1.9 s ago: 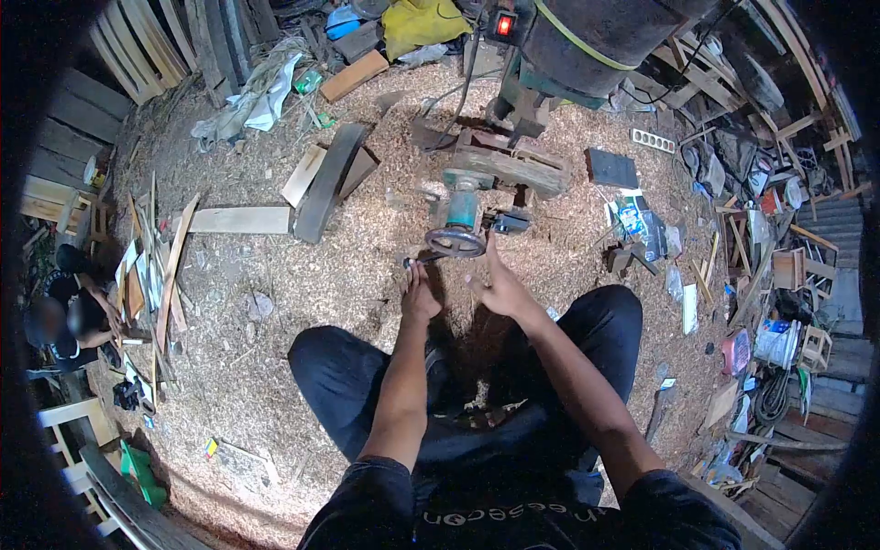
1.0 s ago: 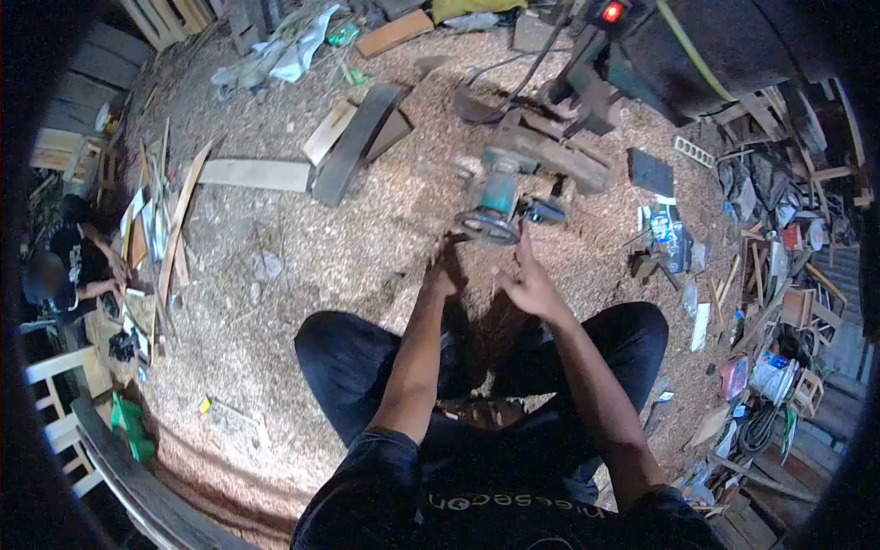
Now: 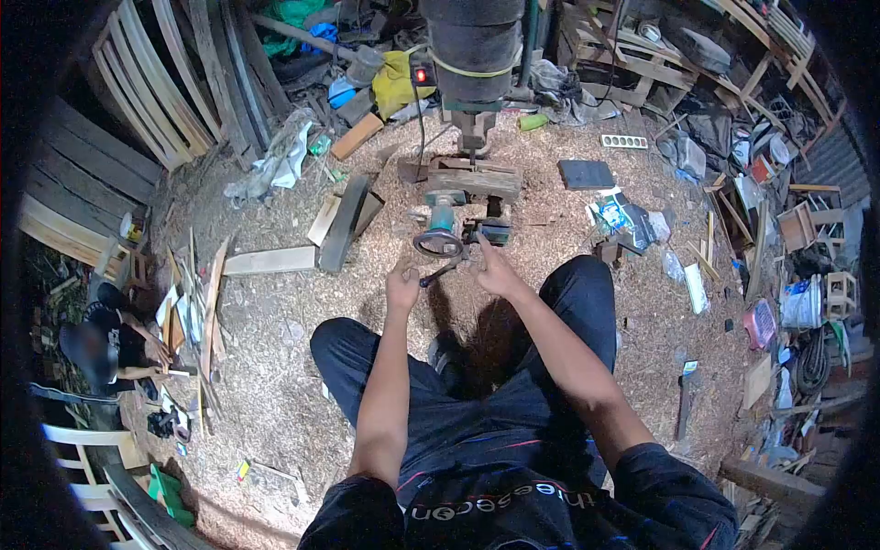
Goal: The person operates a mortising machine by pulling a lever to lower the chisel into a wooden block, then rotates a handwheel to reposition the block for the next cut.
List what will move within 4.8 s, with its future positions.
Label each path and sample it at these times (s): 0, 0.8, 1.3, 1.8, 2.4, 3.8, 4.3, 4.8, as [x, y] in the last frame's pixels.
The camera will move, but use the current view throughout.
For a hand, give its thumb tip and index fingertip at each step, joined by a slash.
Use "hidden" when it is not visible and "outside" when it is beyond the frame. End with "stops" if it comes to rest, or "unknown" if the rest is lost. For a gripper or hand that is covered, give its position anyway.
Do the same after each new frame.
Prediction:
teal feed lever with black grip: [529, 41] [529, 41] [533, 2] outside [530, 17] [530, 17] [528, 7] [536, 27]
gray mortiser motor head: [474, 48] [474, 48] [474, 48] [474, 48] [474, 48] [474, 48] [490, 22] [488, 42]
left hand: [414, 270]/[411, 259] [432, 258]/[412, 241] [438, 255]/[413, 237] [490, 46]/outside [436, 195]/[411, 170] [430, 187]/[413, 169] outside outside
right hand: [470, 267]/[480, 234] [484, 270]/[488, 255] [525, 18]/[528, 3] [527, 11]/[529, 3] [530, 144]/[532, 144] [507, 155]/[502, 154] outside outside

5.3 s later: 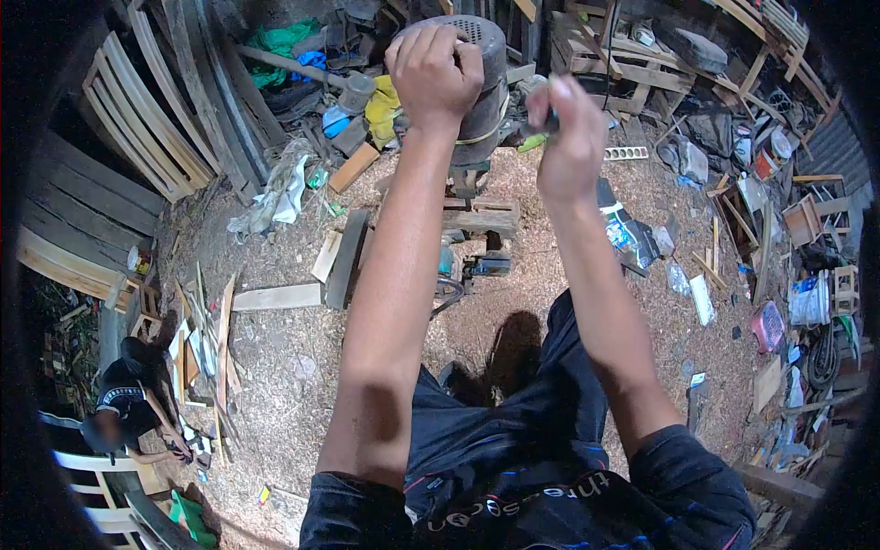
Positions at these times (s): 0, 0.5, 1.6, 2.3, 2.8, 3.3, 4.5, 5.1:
teal feed lever with black grip: [547, 121] [520, 223] [512, 219] [521, 212] [513, 222] [511, 219] [517, 28] [516, 30]
gray mortiser motor head: [470, 89] [470, 101] [472, 122] [472, 116] [471, 118] [472, 120] [462, 73] [454, 96]
left hand: [462, 42]/[462, 38] [463, 60]/[461, 58] [464, 85]/[468, 81] [467, 62]/[466, 63] [467, 78]/[467, 77] [466, 87]/[469, 82] [465, 47]/[429, 18] [405, 60]/[380, 36]
right hand: [561, 83]/[540, 113] [547, 285]/[522, 305] [502, 283]/[517, 265] [515, 264]/[532, 247] [505, 287]/[521, 267] [503, 273]/[515, 259] [517, 14]/[521, 16] [526, 42]/[533, 36]

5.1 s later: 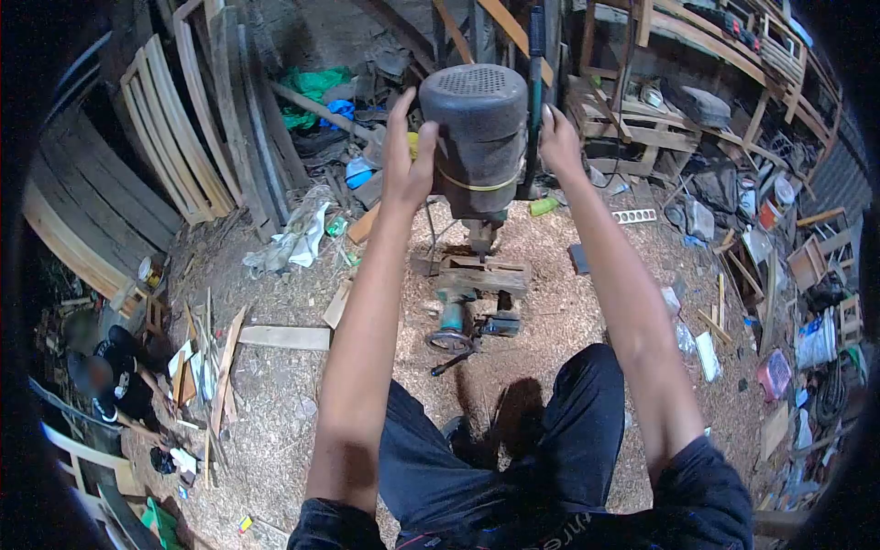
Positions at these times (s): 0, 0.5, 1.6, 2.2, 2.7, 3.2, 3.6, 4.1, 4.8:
teal feed lever with black grip: [535, 96] [538, 146] [538, 146] [538, 146] [535, 87] [528, 157] stops
left hand: [438, 122]/[415, 96] [425, 188]/[419, 193] [422, 326]/[436, 334] [429, 324]/[433, 323] [486, 121]/[467, 81] [424, 285]/[421, 283] [437, 338]/[437, 334] [426, 326]/[436, 331] [409, 333]/[432, 325]
right hand: [543, 109]/[550, 103] [512, 225]/[519, 217] [448, 324]/[456, 334] [472, 331]/[478, 333] [542, 136]/[539, 97] [511, 270]/[514, 263] [456, 355]/[473, 332] [436, 331]/[460, 329] [459, 334]/[469, 334]

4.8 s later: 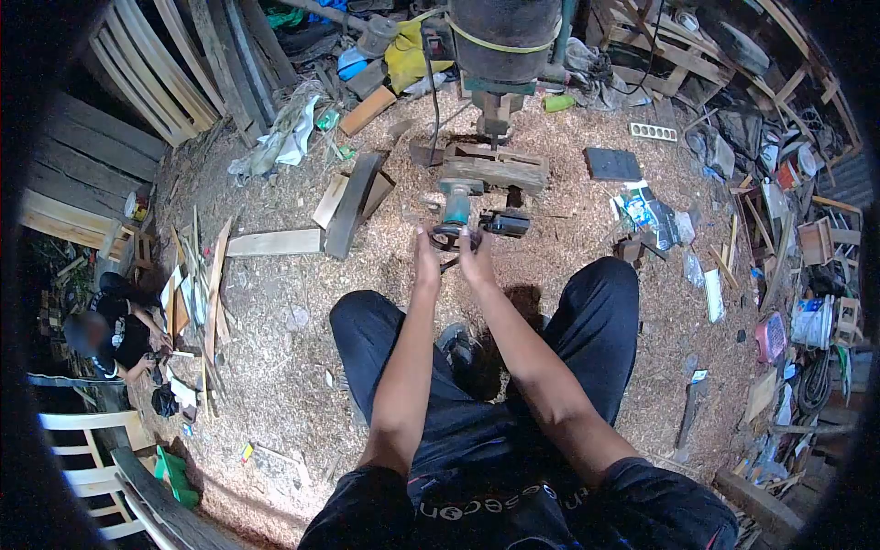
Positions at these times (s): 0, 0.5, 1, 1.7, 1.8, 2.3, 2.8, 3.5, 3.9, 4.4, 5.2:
mortised wooden block: [496, 155] [496, 155] [496, 155] [496, 155] [496, 155] [497, 155] [475, 154] [486, 156] stops
left hand: [407, 229]/[433, 220] [409, 221]/[425, 210] [421, 224]/[435, 215] [414, 220]/[421, 213] [425, 222]/[429, 215] [456, 164]/[442, 165] [434, 172]/[427, 168] [445, 180]/[440, 170] [430, 195]/[422, 187] [421, 226]/[441, 226] [436, 232]/[437, 225]
right hand: [464, 231]/[475, 232] [475, 231]/[476, 236] [466, 259]/[489, 236] [464, 265]/[486, 222] [467, 266]/[476, 232] [533, 169]/[546, 160] [517, 172]/[524, 165] [533, 171]/[537, 163] [534, 176]/[549, 162] [467, 263]/[483, 228] [457, 265]/[480, 229]

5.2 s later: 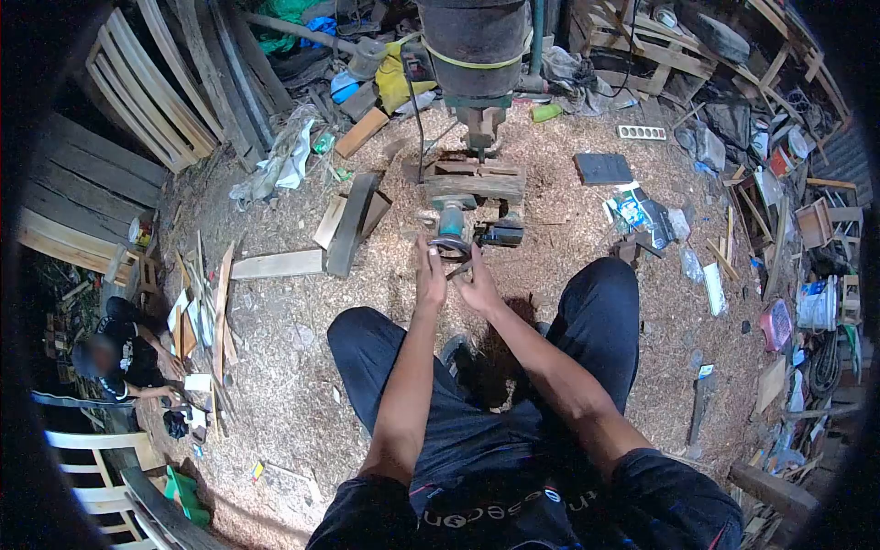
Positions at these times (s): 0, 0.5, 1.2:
right hand: [452, 276]/[473, 240] [464, 237]/[464, 226] [470, 235]/[465, 235]

